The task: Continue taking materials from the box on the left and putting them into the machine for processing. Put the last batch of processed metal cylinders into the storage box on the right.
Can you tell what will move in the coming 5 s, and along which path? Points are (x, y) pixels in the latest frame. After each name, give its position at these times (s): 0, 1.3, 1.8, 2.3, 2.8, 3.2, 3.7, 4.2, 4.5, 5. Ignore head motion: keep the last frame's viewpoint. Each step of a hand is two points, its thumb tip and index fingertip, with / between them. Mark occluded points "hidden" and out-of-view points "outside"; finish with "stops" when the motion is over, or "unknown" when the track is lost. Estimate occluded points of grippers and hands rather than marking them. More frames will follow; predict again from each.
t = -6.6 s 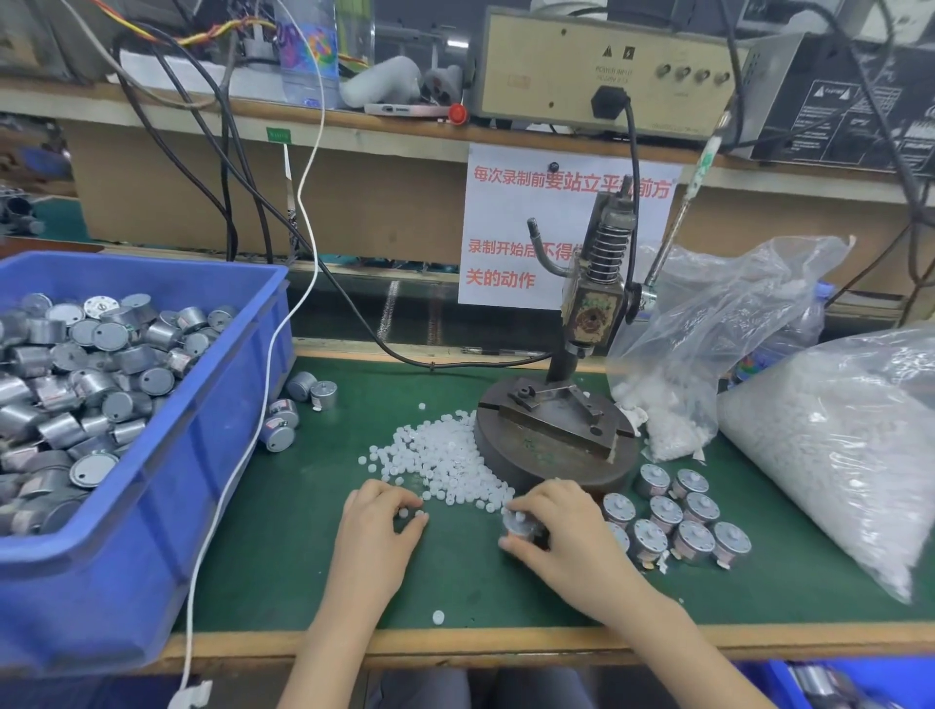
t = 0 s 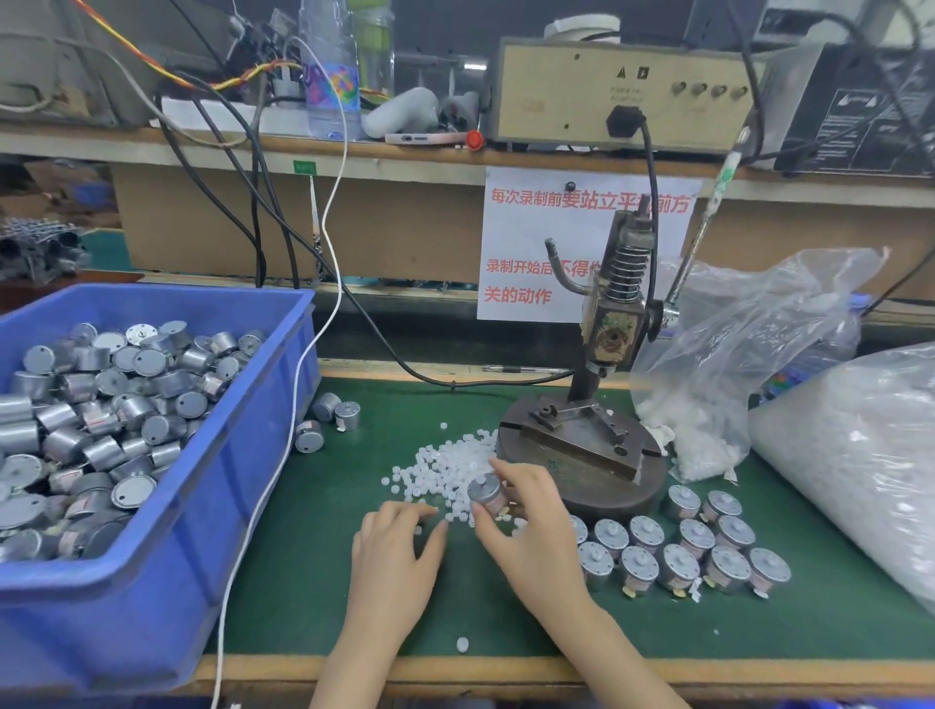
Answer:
metal press lever: (707, 219) (710, 211) (774, 258) (757, 224) (714, 212) stops
small metal cylinder: (488, 493) (585, 419) (585, 419) (585, 419) (581, 416) (748, 507) (801, 541) hidden hidden hidden
left hand: (506, 500)/(501, 488) (438, 520)/(442, 514) (438, 521)/(441, 515) (433, 526)/(438, 520) (436, 528)/(439, 524) (450, 537)/(454, 529) (625, 553)/(604, 504) (617, 561)/(590, 503) (616, 567)/(591, 508) (611, 569)/(594, 513)
right hand: (474, 506)/(480, 458) (653, 290)/(690, 268) (714, 240)/(723, 270) (694, 322)/(712, 290) (575, 416)/(578, 395) (711, 500)/(716, 473) (766, 527)/(776, 512) (689, 559)/(705, 504) (703, 567)/(704, 505) (678, 553)/(704, 516)

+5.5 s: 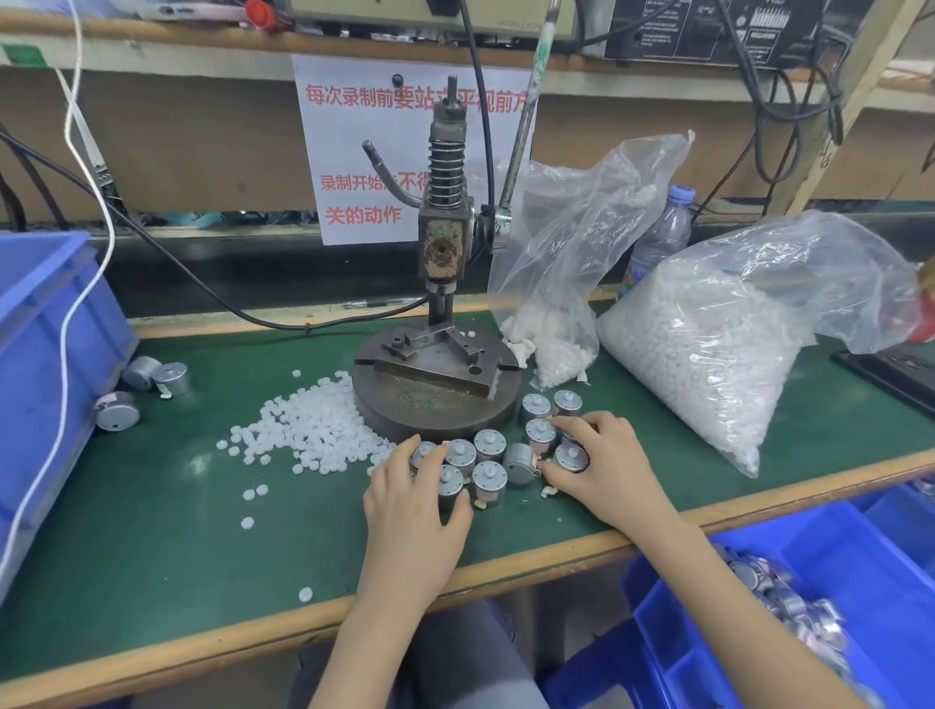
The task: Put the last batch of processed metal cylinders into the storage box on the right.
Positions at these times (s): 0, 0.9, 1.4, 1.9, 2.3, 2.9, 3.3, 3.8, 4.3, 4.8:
handful of metal cylinders: (571, 452) (612, 420) (795, 523) (747, 550) (730, 568) hidden hidden hidden hidden hidden
handful of three metal cylinders: (548, 415) (548, 415) (548, 415) (548, 415) (548, 415) (548, 415) (539, 412) (541, 418) (655, 437) (779, 587)
right hand: (539, 467)/(550, 421) (579, 412)/(593, 407) (804, 482)/(800, 489) (712, 533)/(733, 543) (683, 559)/(724, 545) (635, 516)/(633, 496) (514, 418)/(533, 373) (525, 415)/(537, 391) (631, 428)/(642, 407) (757, 577)/(777, 567)

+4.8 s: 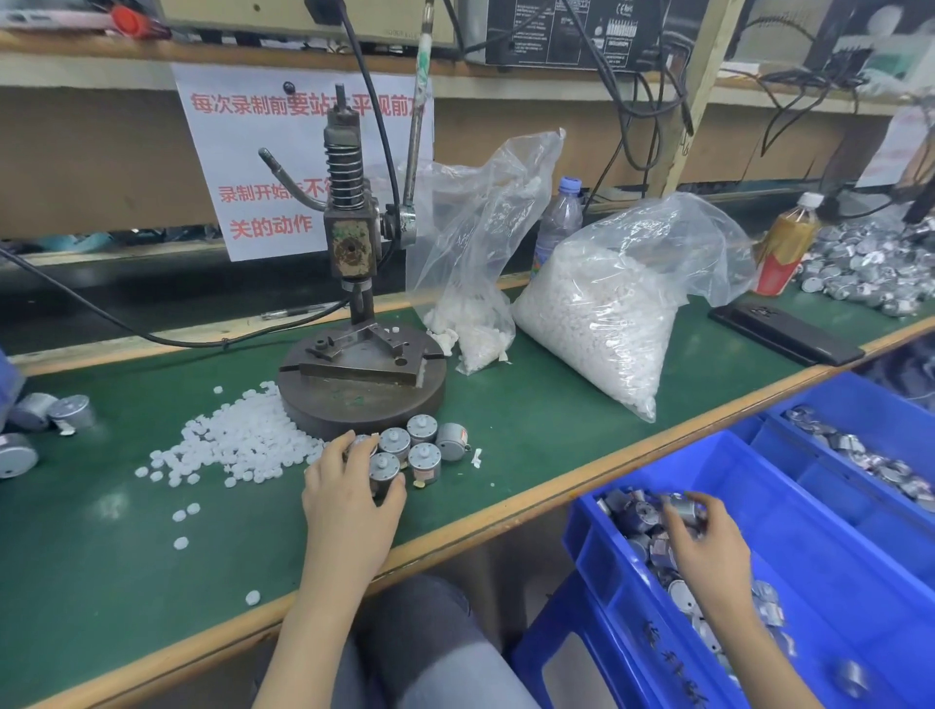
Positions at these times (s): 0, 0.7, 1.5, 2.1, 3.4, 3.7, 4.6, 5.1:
pair of metal cylinders: (438, 452) (438, 452) (426, 451) (438, 459) (680, 504) (682, 507) hidden hidden
handful of metal cylinders: (393, 447) (393, 447) (387, 453) (386, 452) (388, 453) (389, 454) (394, 455) (374, 469)
left hand: (394, 473)/(375, 435) (395, 471)/(376, 433) (395, 471)/(378, 426) (398, 465)/(381, 428) (403, 473)/(387, 427) (402, 474)/(388, 429) (372, 438)/(381, 417) (305, 427)/(338, 414)
right hand: (664, 505)/(679, 494) (663, 504)/(685, 490) (400, 483)/(408, 422) (404, 473)/(431, 437) (659, 492)/(683, 503) (669, 500)/(689, 497) (403, 473)/(406, 423) (336, 509)/(369, 433)

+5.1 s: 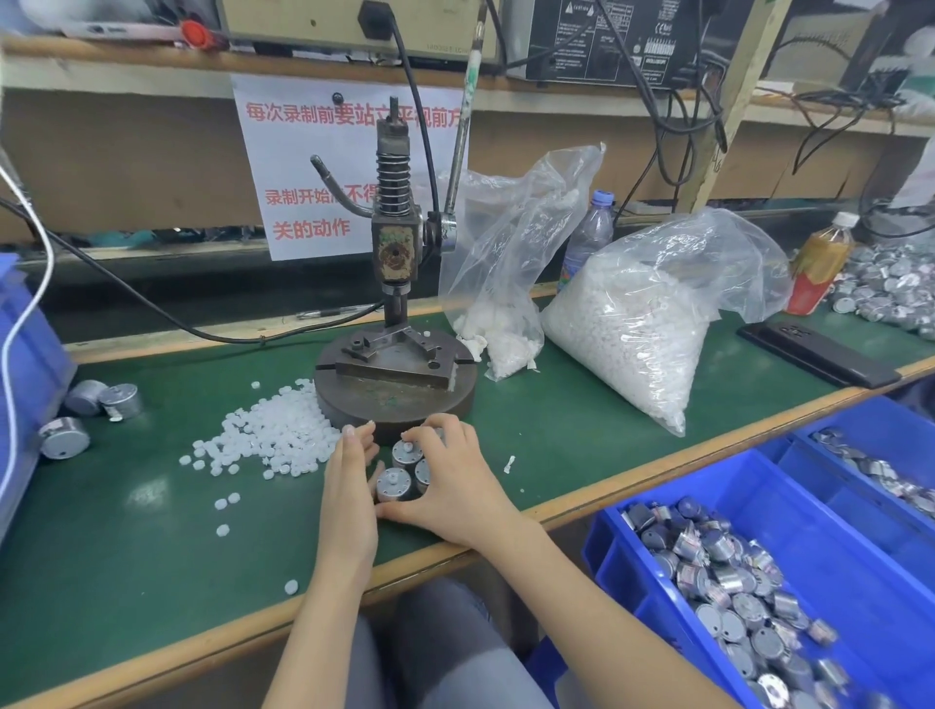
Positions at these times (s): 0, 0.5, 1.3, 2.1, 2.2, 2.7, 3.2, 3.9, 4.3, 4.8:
handful of metal cylinders: (406, 469) (404, 477) (397, 463) (710, 483) (724, 503) (653, 513) hidden hidden hidden hidden
left hand: (345, 425)/(374, 413) (318, 435)/(361, 426) (325, 435)/(359, 429) (345, 432)/(383, 439) (345, 433)/(384, 441) (357, 441)/(390, 451) (355, 440)/(391, 454) (200, 460)/(221, 458) (229, 463)/(226, 456) (207, 460)/(202, 469)
right hand: (370, 506)/(402, 434) (373, 497)/(399, 451) (377, 468)/(377, 427) (697, 478)/(715, 468) (708, 492)/(727, 488) (637, 515)/(654, 505) (721, 488)/(707, 464) (312, 457)/(298, 445) (307, 453)/(301, 443) (294, 435)/(287, 428)

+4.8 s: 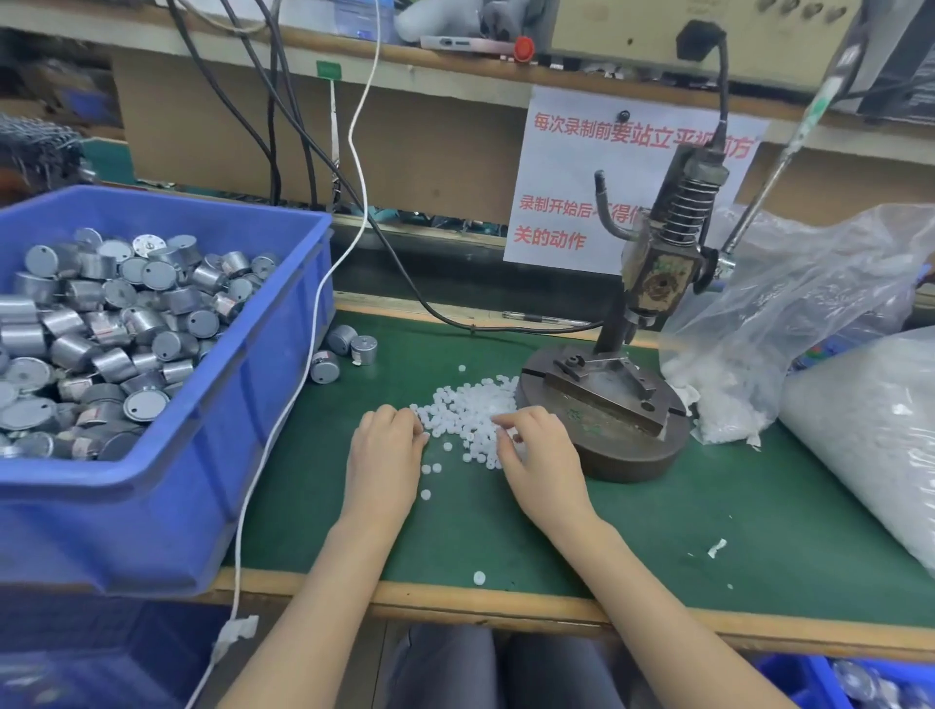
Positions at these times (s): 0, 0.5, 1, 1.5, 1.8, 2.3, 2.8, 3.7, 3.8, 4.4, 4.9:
small metal cylinder: (324, 368) (322, 371) (404, 354) (517, 441) (498, 444) hidden hidden (513, 495) (513, 498) (605, 377) (617, 367)
small white plastic gear: hidden hidden hidden hidden hidden hidden hidden (496, 488) (496, 490) (606, 363) (620, 357)
left hand: (421, 425)/(414, 431) (386, 437)/(379, 405) (402, 420)/(405, 425) (483, 481)/(465, 489) (439, 443)/(441, 452) (424, 445)/(438, 455) (425, 444)/(435, 458) (433, 449)/(443, 461) stops
right hand: (499, 431)/(492, 421) (314, 380)/(331, 358) (392, 359)/(399, 347) (492, 433)/(499, 429) (492, 447)/(482, 418) (476, 459)/(475, 414) (459, 468)/(460, 417) (491, 497)/(490, 456) (495, 498)/(493, 458) (585, 380)/(602, 366) (588, 361)/(628, 349)

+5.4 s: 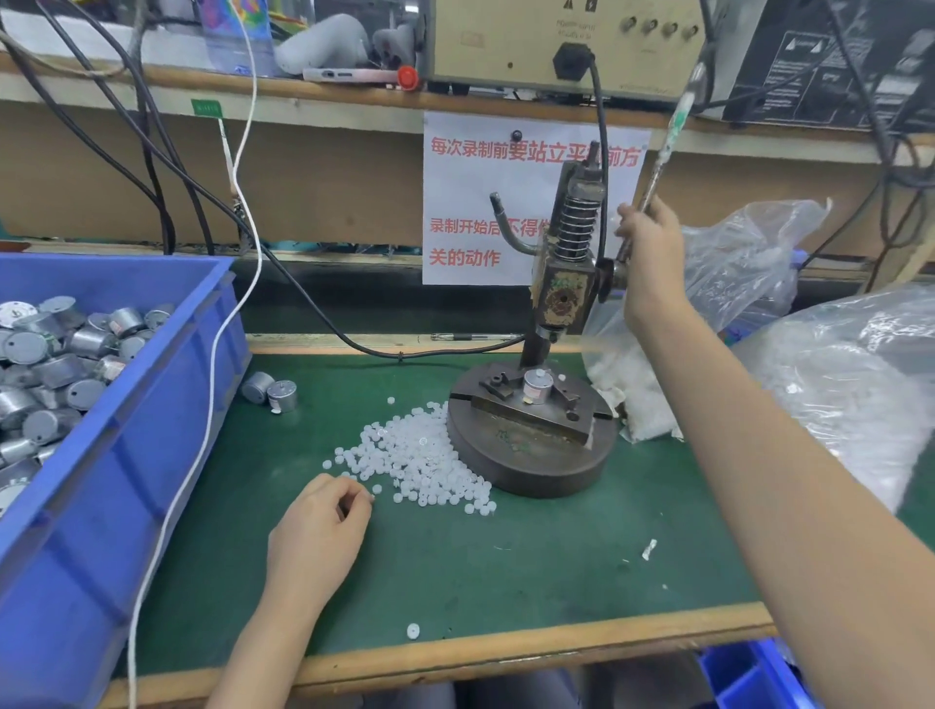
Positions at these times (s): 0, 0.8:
metal press lever: (665, 153) (687, 189)
right hand: (617, 232)/(622, 199) (631, 298)/(631, 269)

